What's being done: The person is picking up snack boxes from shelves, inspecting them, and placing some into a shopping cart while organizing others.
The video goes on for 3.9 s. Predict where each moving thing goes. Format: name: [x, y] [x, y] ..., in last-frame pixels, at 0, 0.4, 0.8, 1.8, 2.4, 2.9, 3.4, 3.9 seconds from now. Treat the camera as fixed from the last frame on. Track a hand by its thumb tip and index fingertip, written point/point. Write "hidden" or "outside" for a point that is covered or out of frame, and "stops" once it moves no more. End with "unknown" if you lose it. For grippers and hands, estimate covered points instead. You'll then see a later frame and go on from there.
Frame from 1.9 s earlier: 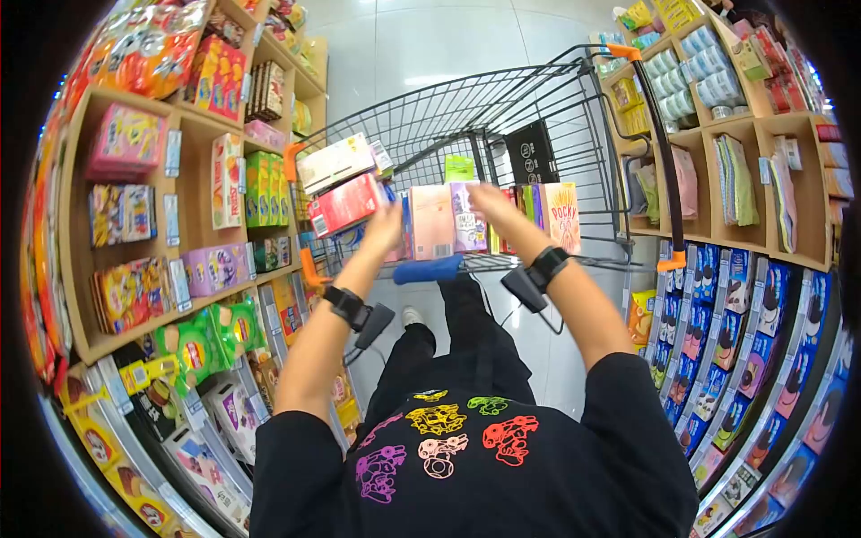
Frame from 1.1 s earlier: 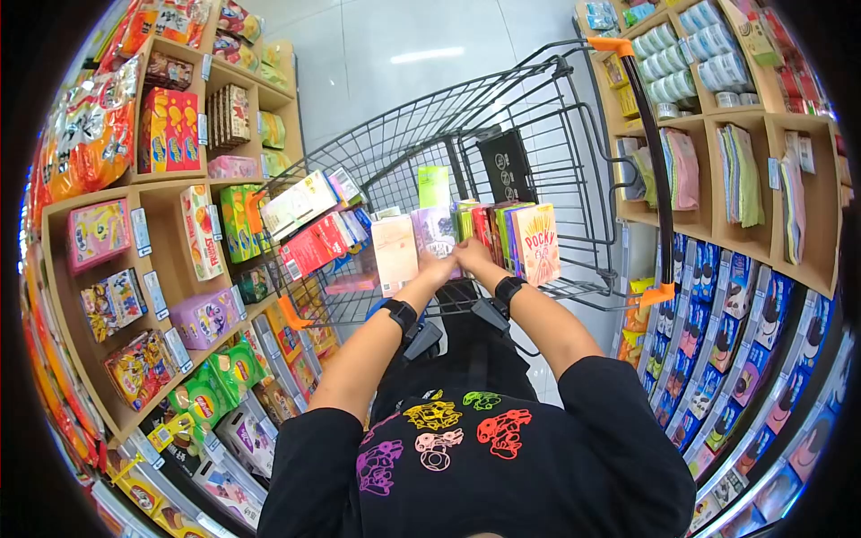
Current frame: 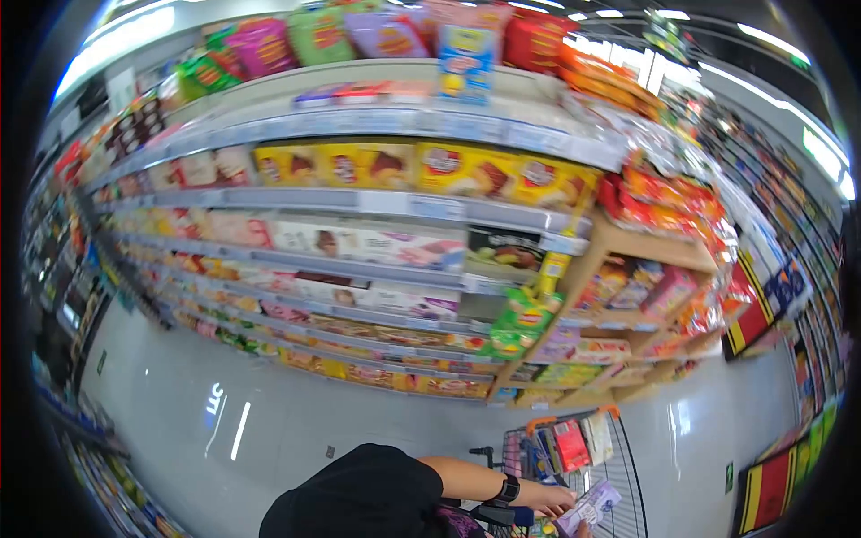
lavender Pejoy blueberry biscuit box: [589, 508] [423, 450] [219, 398] [151, 251] [125, 244] [117, 234] [118, 237] [120, 243]
left hand: [573, 509]/[577, 513] [417, 440]/[425, 433] [188, 384]/[208, 353] [136, 259]/[142, 241] [112, 261]/[120, 230] [119, 267]/[105, 239] stops
right hand: [567, 510]/[580, 498] [438, 474]/[444, 458] [252, 408]/[256, 403] [165, 260]/[182, 245] [139, 254]/[155, 240] [126, 233]/[137, 226] [132, 223]/[135, 224] [133, 227]/[135, 230]

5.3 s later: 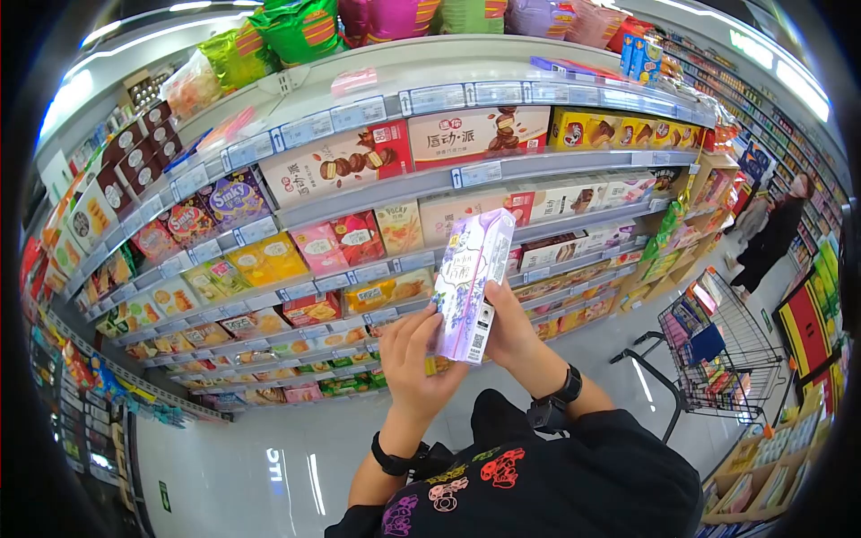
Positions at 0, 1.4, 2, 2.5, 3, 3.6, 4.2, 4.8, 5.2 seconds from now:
lavender Pejoy blueberry biscuit box: [472, 284] [453, 281] [466, 262] [484, 214] [498, 200] [448, 271] [421, 308] [406, 315] [446, 314]
left hand: [460, 348]/[437, 319] [429, 340]/[427, 308] [453, 318]/[446, 291] [486, 263]/[466, 238] [520, 255]/[490, 214] [466, 330]/[434, 295] [423, 370]/[398, 330] [412, 373]/[389, 330] [441, 368]/[421, 325]
right hand: [492, 280]/[464, 253] [480, 288]/[498, 230] [491, 271]/[514, 221] [507, 224]/[525, 184] [516, 216]/[521, 182] [479, 267]/[441, 264] [442, 306]/[420, 297] [420, 313]/[403, 305] [455, 312]/[441, 308]

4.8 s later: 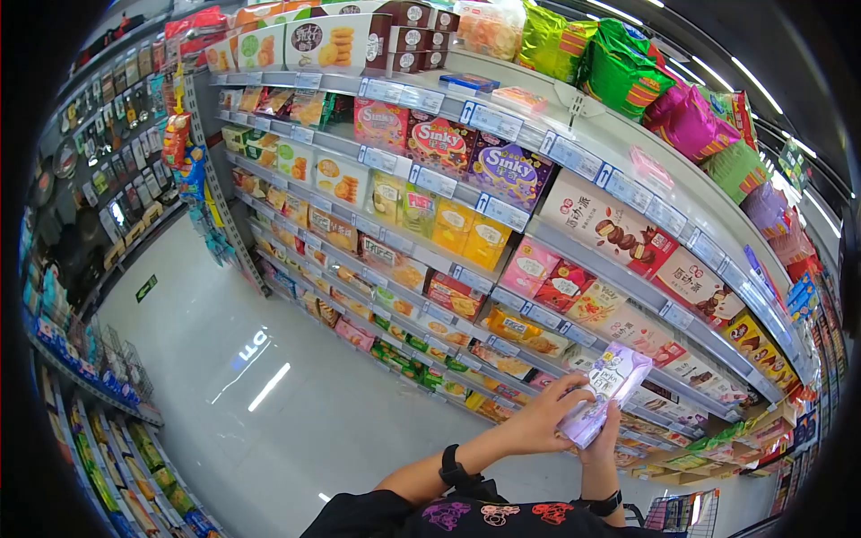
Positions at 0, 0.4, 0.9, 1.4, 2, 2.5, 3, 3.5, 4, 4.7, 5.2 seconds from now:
lavender Pejoy blueberry biscuit box: [604, 394] [614, 409] [638, 428] [704, 430] [792, 343] [763, 243] [747, 248] [745, 247] [749, 249] [798, 299] hidden
left hand: [574, 437]/[591, 398] [586, 444]/[602, 406] [624, 466]/[646, 430] [699, 462]/[717, 432] [777, 369]/[787, 346] [763, 239]/[759, 233] [742, 243]/[738, 225] [742, 255]/[744, 241] [747, 261]/[749, 254] [809, 287]/[811, 272] [753, 478]/[758, 483]
right hand: [616, 400]/[594, 380] [619, 411]/[603, 397] [645, 432]/[634, 419] [705, 441]/[701, 431] [802, 351]/[806, 333] [769, 239]/[763, 237] [753, 255]/[745, 249] [750, 263]/[745, 247] [762, 280]/[761, 266] [796, 300]/[795, 292] [754, 508]/[759, 501]

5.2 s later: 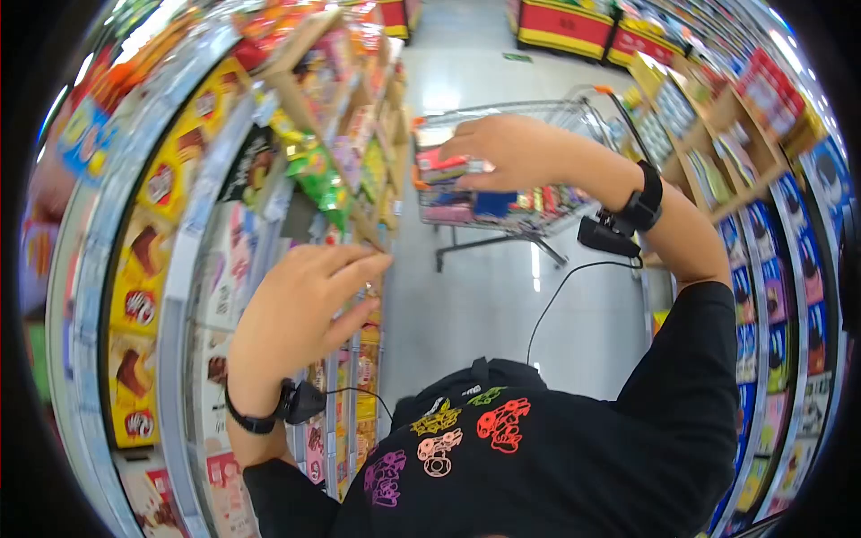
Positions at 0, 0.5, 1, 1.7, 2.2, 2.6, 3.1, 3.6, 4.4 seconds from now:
green SpongeBob snack box: hidden [520, 187] [520, 187] [519, 182] [517, 184] [515, 189] [522, 179] [538, 113] [482, 100]
left hand: [359, 306]/[379, 264] [489, 220]/[490, 217] [512, 164]/[512, 167] [524, 195]/[522, 200] [523, 190]/[516, 194] [516, 199]/[501, 202] [524, 190]/[517, 195] [539, 135]/[537, 113] [468, 86]/[455, 86]
right hand: [468, 183]/[449, 160] [580, 214]/[577, 208] [551, 169]/[552, 170] [529, 184]/[530, 188] [524, 187]/[529, 195] [521, 192]/[524, 202] [526, 176]/[519, 184] [540, 117]/[539, 123] [508, 78]/[473, 100]

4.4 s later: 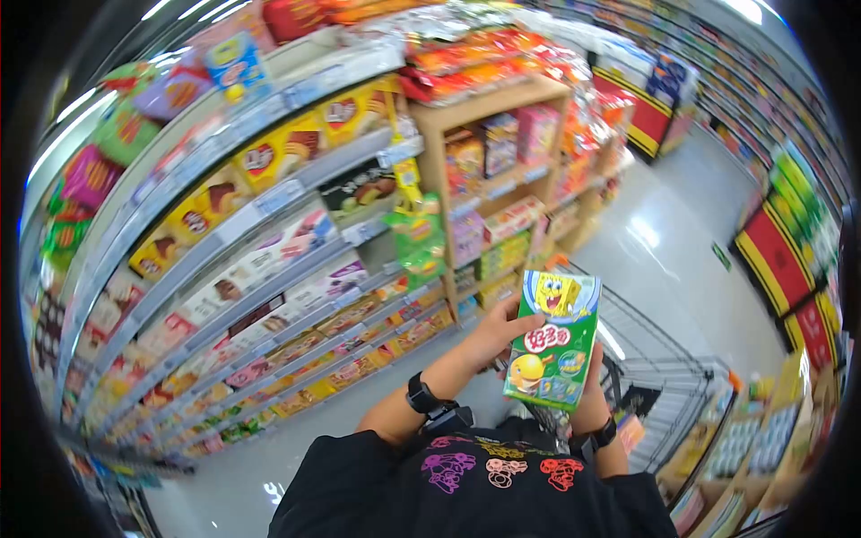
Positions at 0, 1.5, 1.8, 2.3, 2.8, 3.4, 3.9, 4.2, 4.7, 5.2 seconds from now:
green SpongeBob snack box: [552, 339] [429, 290] [424, 292] [414, 292] [386, 299] [393, 300] [392, 287] [391, 283] [357, 277] [364, 256]
left hand: [542, 318]/[545, 299] [401, 256]/[431, 256] [389, 257]/[420, 256] [365, 265]/[402, 255] [335, 283]/[373, 268] [336, 283]/[381, 271] [346, 285]/[361, 265] [358, 280]/[378, 264] [357, 290]/[387, 270] [343, 291]/[391, 264]
right hand: [598, 345]/[550, 327] [462, 274]/[438, 284] [453, 282]/[426, 288] [453, 288]/[412, 293] [420, 279]/[386, 295] [425, 290]/[393, 303] [418, 301]/[408, 288] [381, 336]/[404, 260] [390, 334]/[359, 305] [396, 332]/[379, 287]

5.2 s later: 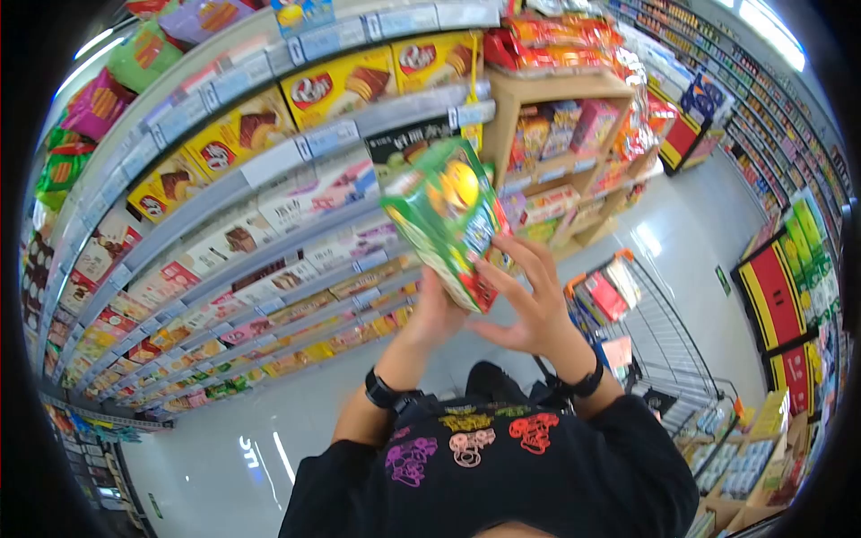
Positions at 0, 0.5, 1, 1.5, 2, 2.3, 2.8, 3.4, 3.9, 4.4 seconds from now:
green SpongeBob snack box: [451, 223] [470, 167] outside outside outside outside outside outside outside outside
left hand: [422, 262]/[471, 236] [460, 242]/[436, 177] outside outside outside outside outside outside outside outside
right hand: [480, 317]/[484, 265] [475, 239]/[500, 168] outside outside outside outside outside outside outside outside

